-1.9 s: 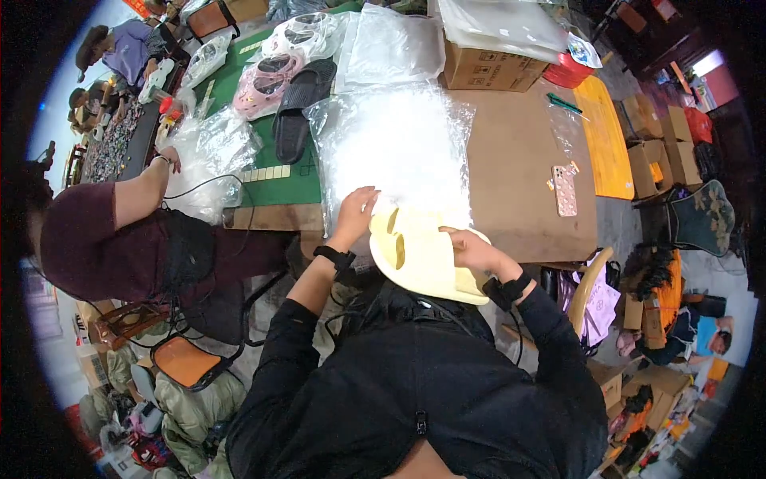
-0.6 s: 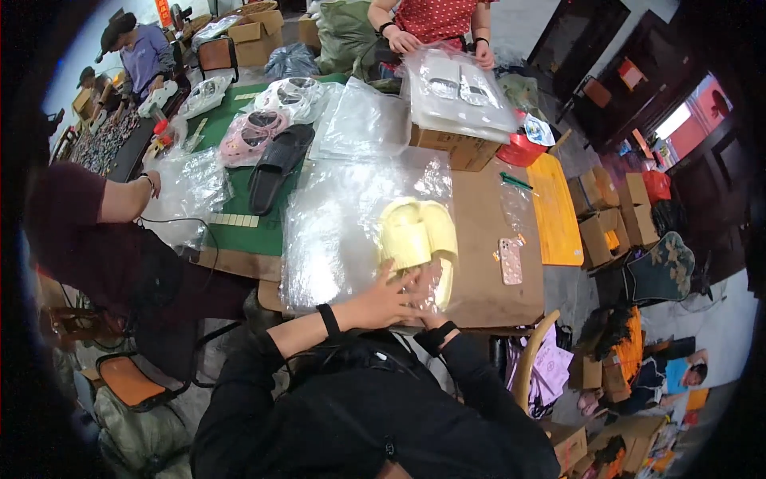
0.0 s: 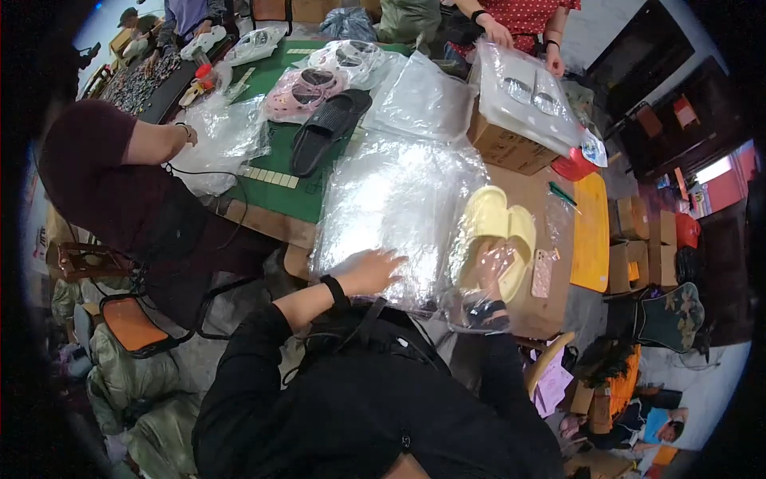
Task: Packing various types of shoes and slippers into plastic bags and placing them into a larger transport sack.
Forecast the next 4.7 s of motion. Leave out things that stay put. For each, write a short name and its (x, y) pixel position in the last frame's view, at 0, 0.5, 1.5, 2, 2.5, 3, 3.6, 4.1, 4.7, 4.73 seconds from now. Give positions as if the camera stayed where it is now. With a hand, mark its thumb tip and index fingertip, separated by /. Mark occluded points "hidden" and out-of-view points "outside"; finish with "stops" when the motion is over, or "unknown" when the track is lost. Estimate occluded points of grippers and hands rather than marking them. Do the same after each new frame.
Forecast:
pair of black slippers: (327, 129) (327, 129) (327, 129) (338, 133) (410, 190) (413, 216) (414, 226) (438, 308) (401, 300) (402, 297)
left hand: (400, 285)/(409, 265) (381, 265)/(392, 246) (338, 173)/(320, 151) (324, 147)/(309, 139) (368, 199)/(383, 208) (367, 218)/(365, 220) (363, 285)/(377, 277) (365, 273)/(379, 259) (368, 225)/(368, 223) (368, 223)/(368, 221)
right hand: (482, 235)/(490, 227) (466, 295)/(472, 289) (391, 265)/(389, 248) (387, 269)/(386, 250) (414, 207)/(407, 201) (446, 229)/(449, 229) (398, 226)/(410, 219) (456, 312)/(443, 303) (416, 305)/(412, 297) (416, 302)/(413, 294)

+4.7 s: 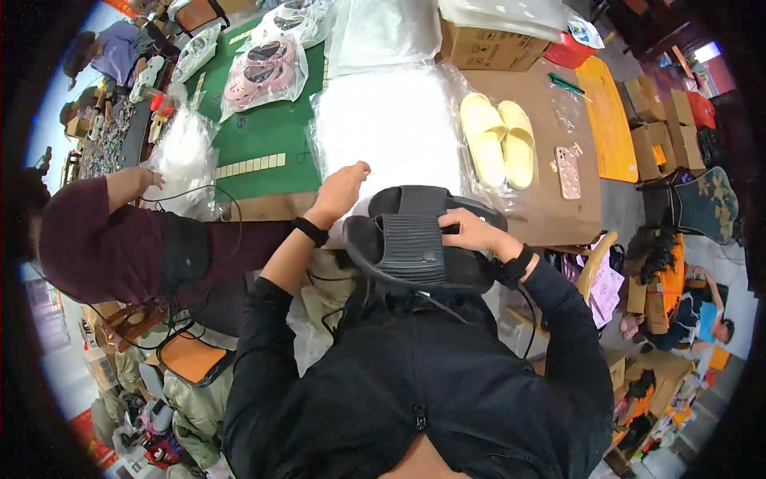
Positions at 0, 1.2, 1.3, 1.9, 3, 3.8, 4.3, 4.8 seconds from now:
pair of yellow slippers: (497, 141) (497, 141) (497, 141) (497, 141) hidden (428, 103) (415, 85) (371, 168)
pair of black slippers: (421, 241) (420, 181) (418, 181) (437, 135) (484, 116) (442, 140) (413, 131) (370, 124)
clear plastic bag: (496, 148) (496, 148) (496, 148) (496, 148) hidden (449, 100) (428, 78) (410, 207)
clear plastic bag: (389, 141) (386, 141) (386, 141) (426, 131) (465, 103) (427, 149) (391, 131) (365, 125)
green woven sack: (329, 287) (329, 287) (329, 287) (329, 287) (329, 287) (312, 287) (327, 287) (323, 301)
left hand: (364, 174)/(364, 172) (398, 199)/(410, 186) (400, 200)/(413, 186) (454, 234)/(469, 224) (369, 300)/(366, 300) (353, 279)/(342, 268) (355, 271)/(357, 278) (312, 313)/(288, 299)
right hand: (439, 240)/(433, 233) (421, 200)/(425, 193) (418, 199)/(422, 192) (426, 131)/(436, 133) (517, 153)/(517, 155) (481, 157)/(491, 121) (477, 156)/(485, 124) (420, 148)/(432, 120)

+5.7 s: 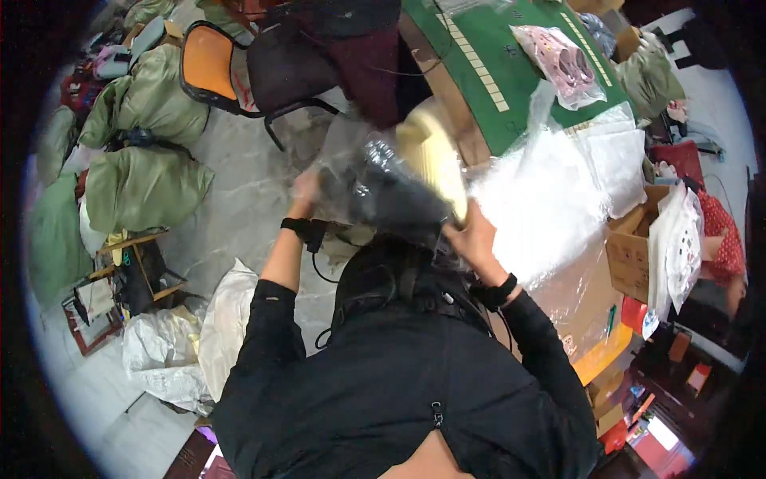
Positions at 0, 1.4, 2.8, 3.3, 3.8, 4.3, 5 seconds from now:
pair of yellow slippers: (433, 156) (374, 186) hidden hidden hidden hidden hidden
pair of black slippers: (385, 186) (358, 219) hidden hidden hidden hidden hidden
clear plastic bag: (436, 158) (378, 190) hidden hidden hidden hidden hidden
clear plastic bag: (369, 177) (363, 227) hidden hidden hidden hidden hidden
green woven sack: (341, 234) (323, 183) (309, 176) (351, 157) (356, 162) (387, 155) (397, 147)
left hand: (315, 171)/(319, 169) (307, 191)/(318, 197) (161, 159)/(158, 145) (402, 174)/(421, 156) (373, 188)/(387, 183) (421, 163)/(436, 147) (448, 135)/(437, 136)
right hand: (450, 224)/(466, 198) (387, 215)/(391, 192) (425, 205)/(426, 200) (409, 194)/(410, 192) (404, 179)/(416, 173) (480, 164)/(500, 161) (445, 192)/(450, 176)

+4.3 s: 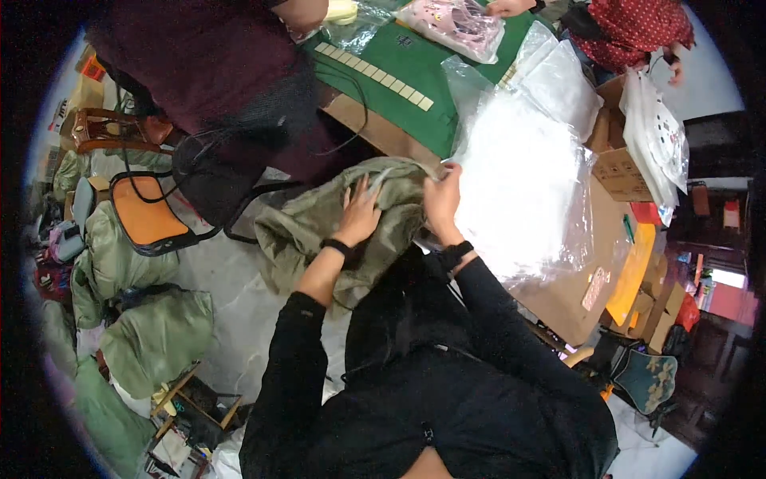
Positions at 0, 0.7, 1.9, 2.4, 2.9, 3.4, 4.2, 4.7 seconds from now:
green woven sack: (341, 228) (341, 213) (357, 217) (328, 227) (355, 237) (382, 236) (360, 253) (372, 238)
left hand: (376, 208)/(380, 185) (385, 162)/(376, 167) (379, 144)/(380, 157) (341, 251)/(341, 236) (363, 238)/(339, 222) (310, 222)/(313, 216) (272, 287)/(263, 265) (316, 255)/(306, 247)
right hand: (429, 179)/(445, 164) (414, 217)/(409, 198) (438, 212)/(439, 201) (368, 260)/(357, 230) (401, 312)/(401, 311) (473, 284)/(469, 283) (447, 310)/(433, 299) (443, 292)/(436, 275)

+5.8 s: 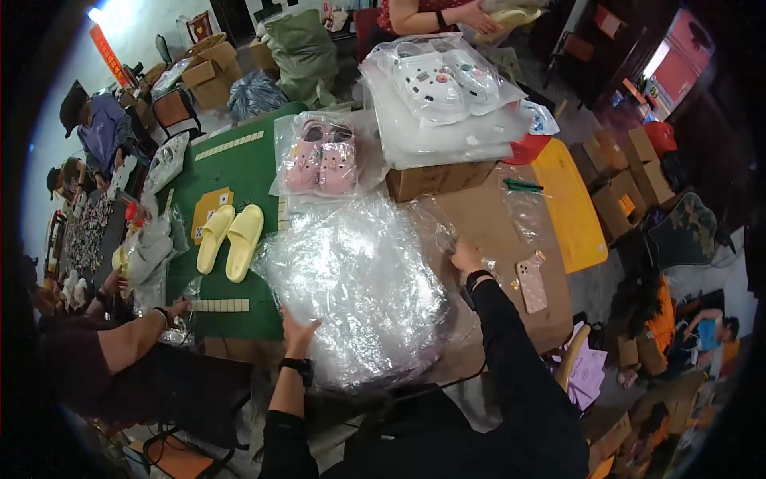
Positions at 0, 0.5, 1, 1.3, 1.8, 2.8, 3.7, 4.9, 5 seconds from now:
clear plastic bag: (431, 239) (475, 244) (366, 288) (375, 288) (359, 293) stops
pair of yellow slippers: (230, 239) (230, 239) (230, 239) (230, 239) (230, 239) (230, 239) (230, 239) (253, 240) (249, 239)
left hand: (320, 322)/(282, 305) (323, 316)/(285, 300) (352, 347)/(348, 322) (336, 345)/(331, 323) (351, 326)/(341, 293) (327, 298)/(307, 272) (360, 347)/(344, 317) (379, 364)/(374, 338) (378, 365)/(374, 339)
right hand: (452, 254)/(462, 237) (493, 241)/(484, 227) (393, 273)/(391, 274) (392, 265)/(410, 257) (384, 275)/(398, 247) (379, 246)/(390, 215) (321, 272)/(317, 247) (257, 230)/(261, 212) (256, 226)/(262, 208)

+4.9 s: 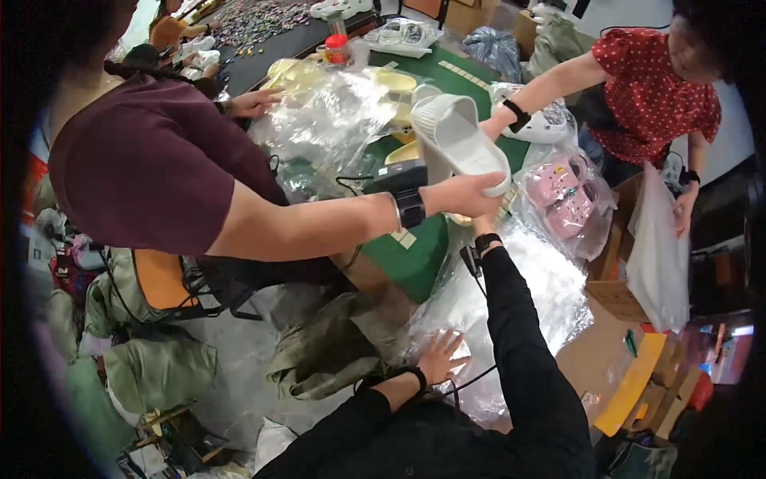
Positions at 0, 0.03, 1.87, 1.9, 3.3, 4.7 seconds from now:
clear plastic bag: (503, 311) (503, 311) (503, 311) (503, 311) (505, 322) (344, 393)
pair of yellow slippers: (461, 192) (460, 189) (518, 324) (517, 324) (514, 354) (303, 422)
left hand: (453, 378)/(471, 358) (452, 378)/(470, 358) (441, 377)/(463, 357) (438, 377)/(462, 360) (487, 393)/(516, 394) (330, 401)/(324, 381)
right hand: (470, 187)/(483, 176) (475, 185)/(490, 175) (515, 338)/(512, 333) (507, 338)/(505, 333) (499, 362)/(505, 356) (351, 390)/(343, 397)

